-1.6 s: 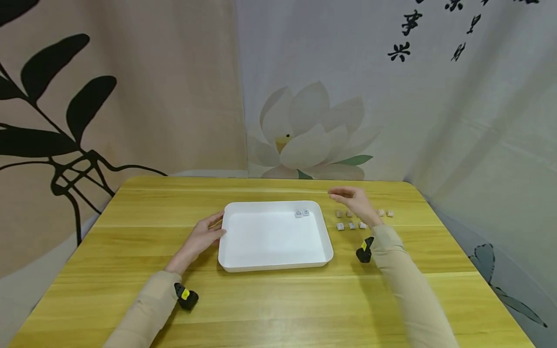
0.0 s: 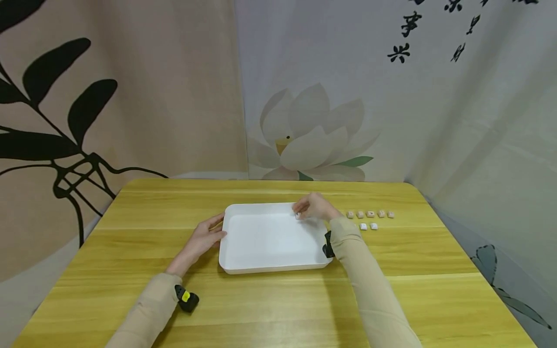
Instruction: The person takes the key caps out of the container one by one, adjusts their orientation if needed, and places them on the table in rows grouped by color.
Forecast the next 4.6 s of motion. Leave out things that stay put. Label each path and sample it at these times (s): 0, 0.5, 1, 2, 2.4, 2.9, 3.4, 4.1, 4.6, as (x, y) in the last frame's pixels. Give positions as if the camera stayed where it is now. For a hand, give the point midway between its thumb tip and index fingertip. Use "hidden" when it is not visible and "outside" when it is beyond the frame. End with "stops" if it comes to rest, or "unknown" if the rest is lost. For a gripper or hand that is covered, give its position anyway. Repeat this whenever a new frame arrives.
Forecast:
white key cap: (298, 216) (296, 214) (299, 203) (342, 205) (377, 214) (384, 225) stops
right hand: (291, 214) (290, 216) (292, 203) (337, 205) (370, 215) (378, 225) (375, 215) (349, 193) (314, 191)

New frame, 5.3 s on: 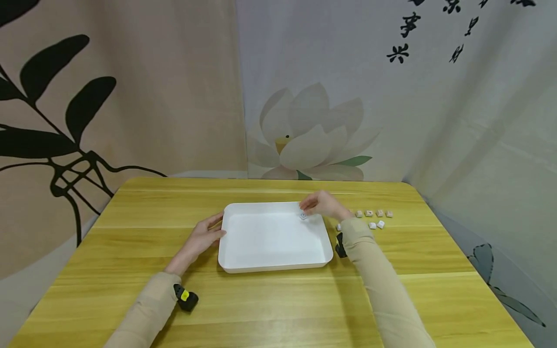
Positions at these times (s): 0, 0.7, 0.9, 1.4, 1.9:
white key cap: (303, 217) (302, 214) (304, 211) (330, 198) (370, 204)
right hand: (297, 210) (298, 216) (297, 212) (322, 197) (360, 202)

